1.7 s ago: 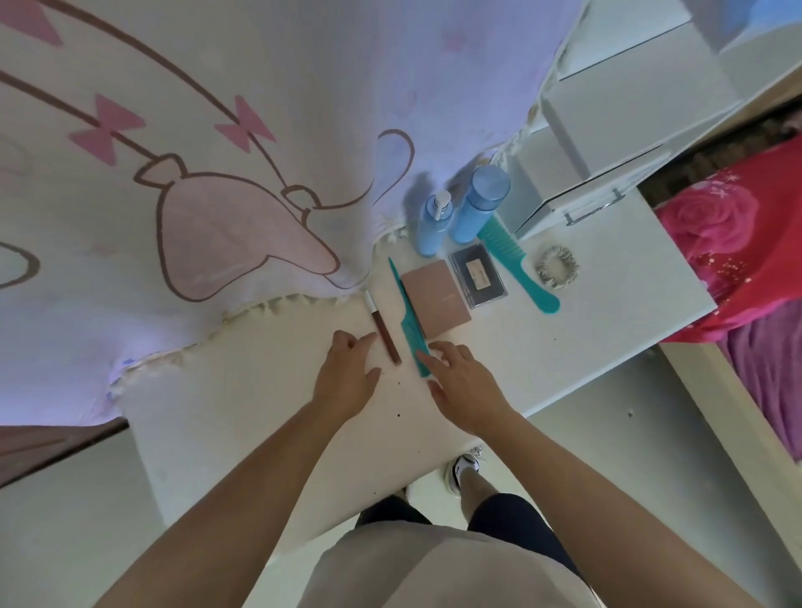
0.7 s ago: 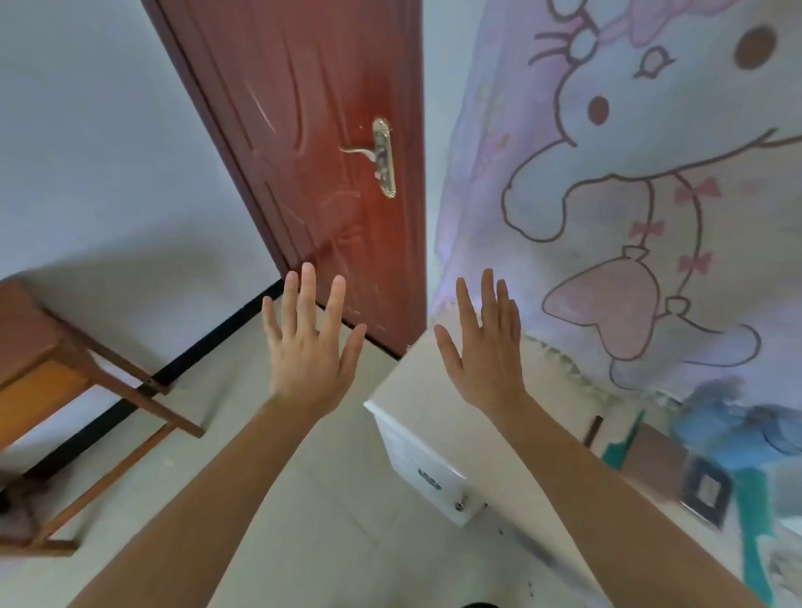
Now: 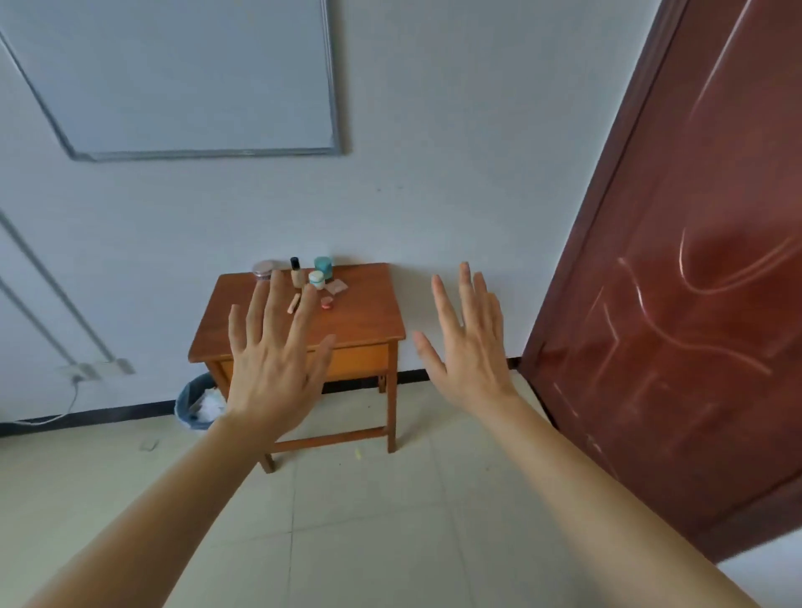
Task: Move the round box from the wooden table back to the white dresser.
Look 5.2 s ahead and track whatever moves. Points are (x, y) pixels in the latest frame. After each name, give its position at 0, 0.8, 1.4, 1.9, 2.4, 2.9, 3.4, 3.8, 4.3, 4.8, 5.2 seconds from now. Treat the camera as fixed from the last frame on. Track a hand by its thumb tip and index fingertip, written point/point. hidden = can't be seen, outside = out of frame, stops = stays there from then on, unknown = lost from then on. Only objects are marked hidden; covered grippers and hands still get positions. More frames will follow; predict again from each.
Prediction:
pink round box: (263, 270) (263, 270) (263, 270) (263, 270) (266, 291) (272, 273) (289, 193) (360, 184) (528, 310) outside outside
small white-lidded jar: (316, 280) (316, 280) (316, 280) (316, 280) (312, 286) (312, 275) (343, 207) (408, 204) (604, 430) outside hidden
left hand: (327, 336)/(308, 286) (269, 223)/(256, 204) (256, 246)/(252, 232) (270, 279)/(265, 261) (272, 300)/(269, 291) (277, 274)/(272, 262) (291, 202)/(288, 180) (358, 193)/(364, 170) (522, 324)/(551, 288) outside outside
right hand: (418, 331)/(441, 278) (325, 232)/(333, 203) (307, 246)/(314, 234) (314, 289)/(314, 274) (308, 293)/(310, 282) (308, 282)/(310, 266) (333, 210)/(344, 194) (394, 208)/(412, 188) (574, 424)/(640, 405) outside unknown

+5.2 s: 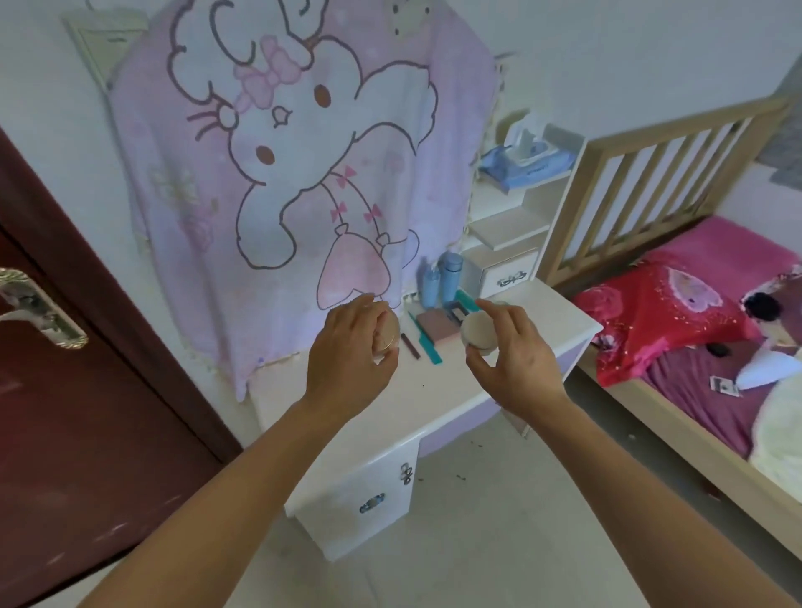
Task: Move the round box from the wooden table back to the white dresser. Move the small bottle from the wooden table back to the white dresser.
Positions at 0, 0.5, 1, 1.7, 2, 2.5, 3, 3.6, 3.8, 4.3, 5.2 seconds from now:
pink round box: (383, 331) (375, 308) (370, 340) (367, 345) stops
small white-lidded jar: (480, 331) (438, 286) (409, 320) (393, 334) stops
left hand: (395, 350)/(383, 322) (388, 315)/(377, 298) (380, 347)/(363, 329) (376, 356)/(363, 339) (375, 354)/(364, 349) (360, 337)/(347, 334) (287, 427)/(230, 430) unknown
right hand: (468, 349)/(481, 303) (433, 298)/(435, 277) (413, 328)/(407, 318) (398, 340)/(392, 332) (409, 340)/(388, 326) (407, 317)/(396, 303) (326, 370)/(303, 353) unknown

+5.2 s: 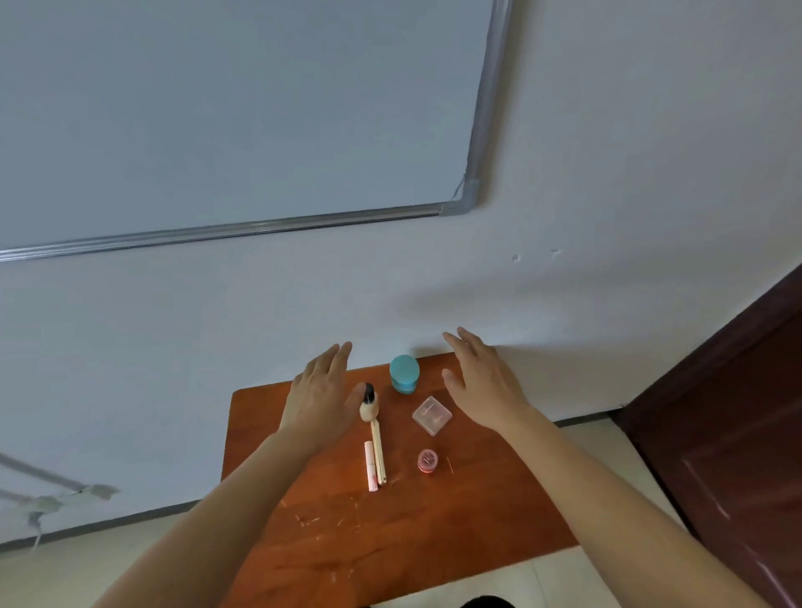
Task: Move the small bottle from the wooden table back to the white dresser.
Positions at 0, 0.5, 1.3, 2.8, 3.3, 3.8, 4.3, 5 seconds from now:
small beige bottle with black cap: (370, 402) (366, 398) (344, 382) hidden hidden hidden hidden hidden
left hand: (362, 376)/(344, 335) (378, 388)/(360, 373) (359, 380)/(352, 384) unknown
right hand: (446, 364)/(448, 326) (409, 378)/(405, 346) (403, 391)/(403, 361) unknown

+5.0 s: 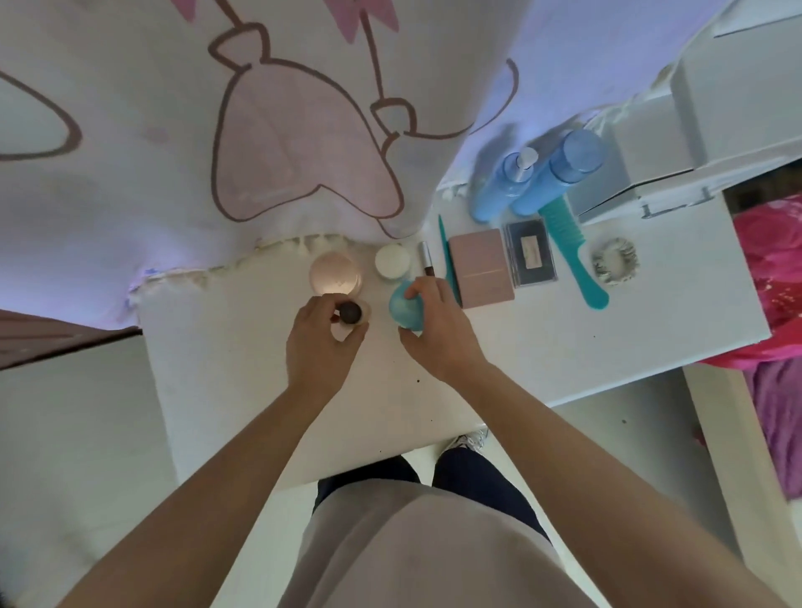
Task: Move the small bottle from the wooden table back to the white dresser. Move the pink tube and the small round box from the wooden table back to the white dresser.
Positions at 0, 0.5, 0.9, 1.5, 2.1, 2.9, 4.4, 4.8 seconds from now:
left hand: (366, 325)/(348, 307) (335, 333)/(313, 301) outside unknown
right hand: (405, 330)/(411, 298) (411, 309)/(407, 280) (348, 463)/(318, 403) unknown

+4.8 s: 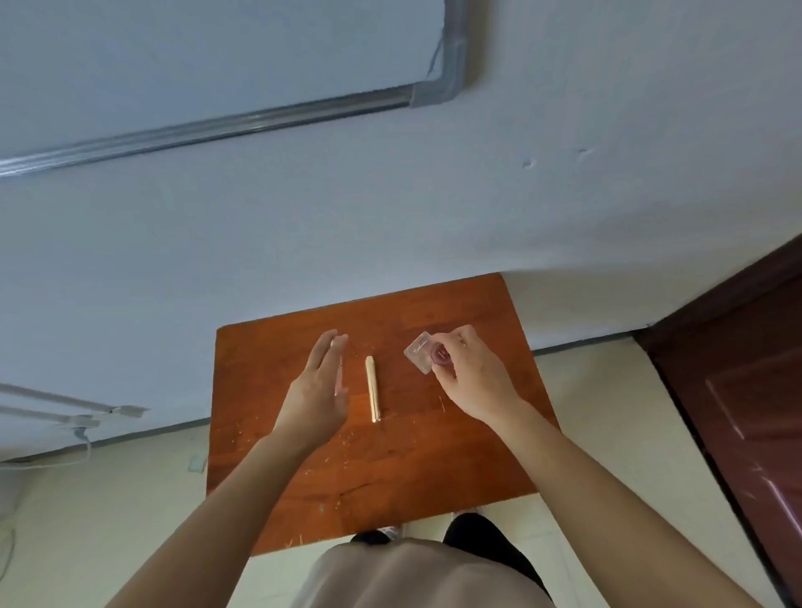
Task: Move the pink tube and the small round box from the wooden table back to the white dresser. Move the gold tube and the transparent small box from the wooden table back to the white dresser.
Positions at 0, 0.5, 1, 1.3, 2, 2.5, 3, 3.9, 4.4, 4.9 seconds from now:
pink tube: (340, 374) (523, 350) outside hidden hidden hidden hidden outside hidden hidden
small red round box: (442, 355) (645, 469) outside hidden hidden hidden hidden hidden hidden hidden
left hand: (348, 386)/(344, 333) (474, 364)/(531, 332) outside unknown
right hand: (434, 366)/(435, 338) (617, 464)/(641, 433) outside unknown

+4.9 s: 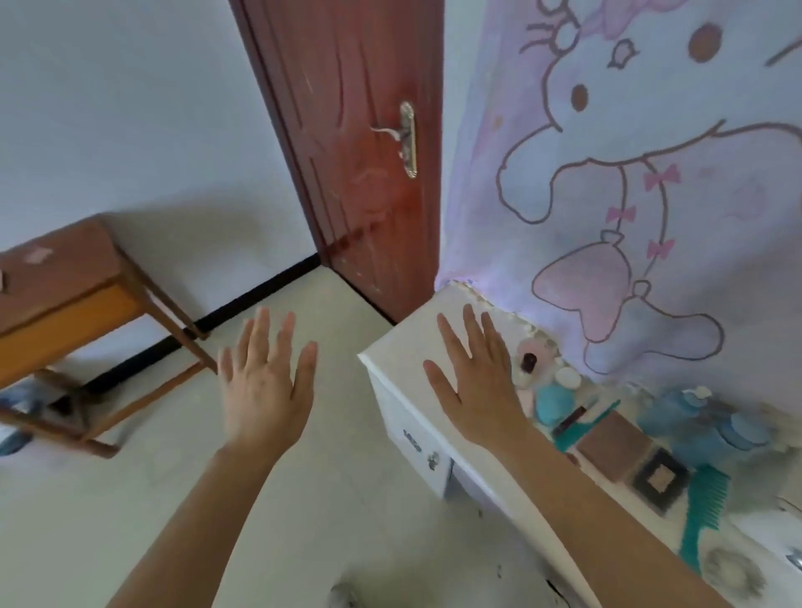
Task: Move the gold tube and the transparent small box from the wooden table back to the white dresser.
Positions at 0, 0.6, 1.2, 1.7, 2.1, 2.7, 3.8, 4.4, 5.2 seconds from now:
gold tube: hidden outside hidden hidden hidden outside outside (14, 180) (119, 360)
small transparent square box: (38, 256) (38, 256) (38, 256) (38, 256) (38, 256) (38, 258) (36, 188) (56, 236) (146, 480)
left hand: (310, 344)/(289, 315) outside outside outside outside (4, 281)/outside outside (33, 197)/(49, 185) (166, 359)/(175, 364)
right hand: (432, 361)/(444, 314) outside outside outside outside (28, 267)/(29, 258) (18, 192)/(22, 181) (33, 236)/(44, 225) (127, 467)/(138, 466)

